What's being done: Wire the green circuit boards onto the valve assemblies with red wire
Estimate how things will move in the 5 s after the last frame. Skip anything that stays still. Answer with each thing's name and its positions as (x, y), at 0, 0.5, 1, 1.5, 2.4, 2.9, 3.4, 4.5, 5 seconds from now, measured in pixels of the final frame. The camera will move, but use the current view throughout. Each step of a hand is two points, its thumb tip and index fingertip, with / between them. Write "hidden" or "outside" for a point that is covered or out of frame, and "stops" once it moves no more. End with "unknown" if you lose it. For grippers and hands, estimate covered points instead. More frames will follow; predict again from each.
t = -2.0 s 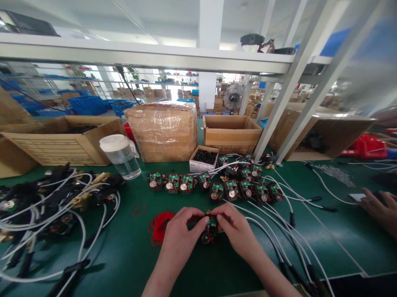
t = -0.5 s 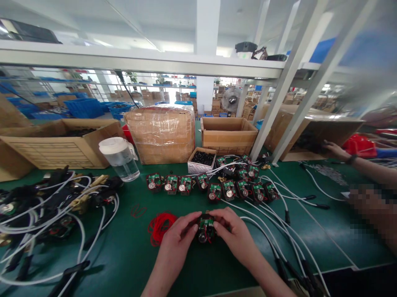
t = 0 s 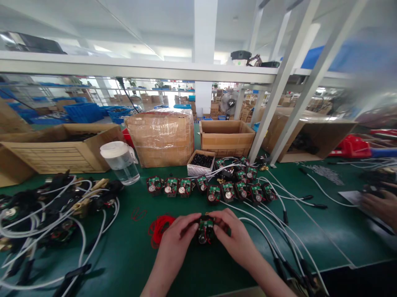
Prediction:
left hand: (196, 225)/(201, 216) (198, 219)/(202, 218) (202, 219)/(204, 218) (204, 217)/(208, 218) (204, 217)/(205, 219) (200, 213)/(205, 217) (196, 229)/(204, 218) (200, 224)/(203, 217) (198, 223)/(202, 216)
right hand: (217, 228)/(208, 217) (213, 221)/(209, 219) (213, 218)/(209, 220) (213, 217)/(210, 221) (214, 219)/(209, 219) (214, 219)/(210, 220) (208, 220)/(209, 223) (206, 222)/(203, 222) (207, 223)/(203, 223)

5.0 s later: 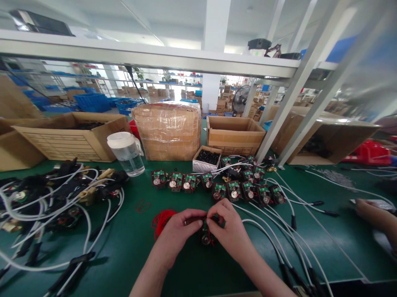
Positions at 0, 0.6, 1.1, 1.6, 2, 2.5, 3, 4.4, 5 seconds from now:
right hand: (211, 221)/(208, 221) (210, 219)/(209, 221) (217, 216)/(213, 219) (217, 220)/(213, 219) (218, 221)/(213, 219) (217, 220)/(214, 220) (219, 220)/(214, 220) (214, 219)/(215, 222) (220, 223)/(215, 220)

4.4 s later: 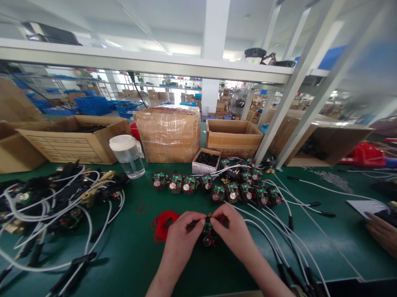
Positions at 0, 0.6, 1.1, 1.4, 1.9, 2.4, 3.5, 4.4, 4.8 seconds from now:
left hand: (203, 220)/(207, 220) (203, 221)/(207, 220) (202, 222)/(206, 219) (201, 222)/(206, 218) (199, 239)/(204, 217) (200, 244)/(205, 217) (201, 235)/(205, 216) (199, 231)/(206, 216) (199, 242)/(205, 217)
right hand: (213, 220)/(214, 222) (219, 223)/(214, 221) (223, 240)/(213, 219) (223, 246)/(214, 218) (221, 247)/(214, 217) (219, 249)/(214, 217) (218, 248)/(215, 217) (210, 216)/(207, 218) (209, 216)/(208, 219)

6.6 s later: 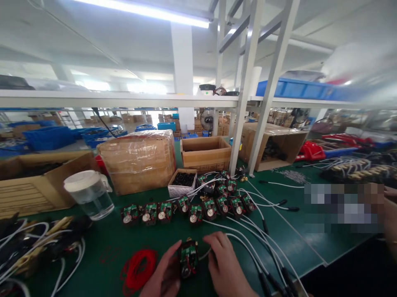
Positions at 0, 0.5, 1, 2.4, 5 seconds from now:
black valve assembly with green circuit board and white hose: (189, 258) (182, 246) (237, 174) (246, 188) (246, 188)
right hand: (214, 257)/(201, 244) (219, 245)/(215, 242) (259, 223)/(254, 213) unknown

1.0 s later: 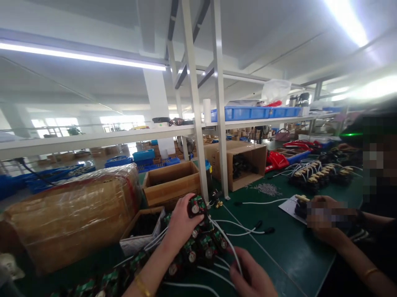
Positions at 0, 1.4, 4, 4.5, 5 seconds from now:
black valve assembly with green circuit board and white hose: (197, 210) (218, 220) stops
left hand: (198, 216)/(196, 196) outside/(110, 293) unknown

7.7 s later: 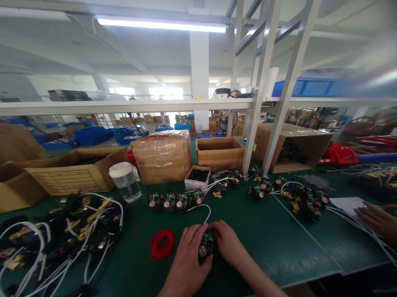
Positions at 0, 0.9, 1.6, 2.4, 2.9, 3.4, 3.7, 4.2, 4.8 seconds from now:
thin red wire loop: hidden hidden (152, 253) (174, 248) (178, 235) (173, 244) (184, 259) (182, 258) hidden
left hand: (204, 256)/(208, 227) (157, 243)/(164, 241) (147, 252)/(152, 256) (172, 236)/(170, 245) unknown
right hand: (214, 232)/(207, 232) (220, 234)/(218, 223) (221, 233)/(219, 224) (194, 235)/(188, 230) (179, 225)/(178, 226) (177, 232)/(180, 234) (200, 228)/(196, 229) (204, 247)/(203, 253) (223, 260)/(225, 267)

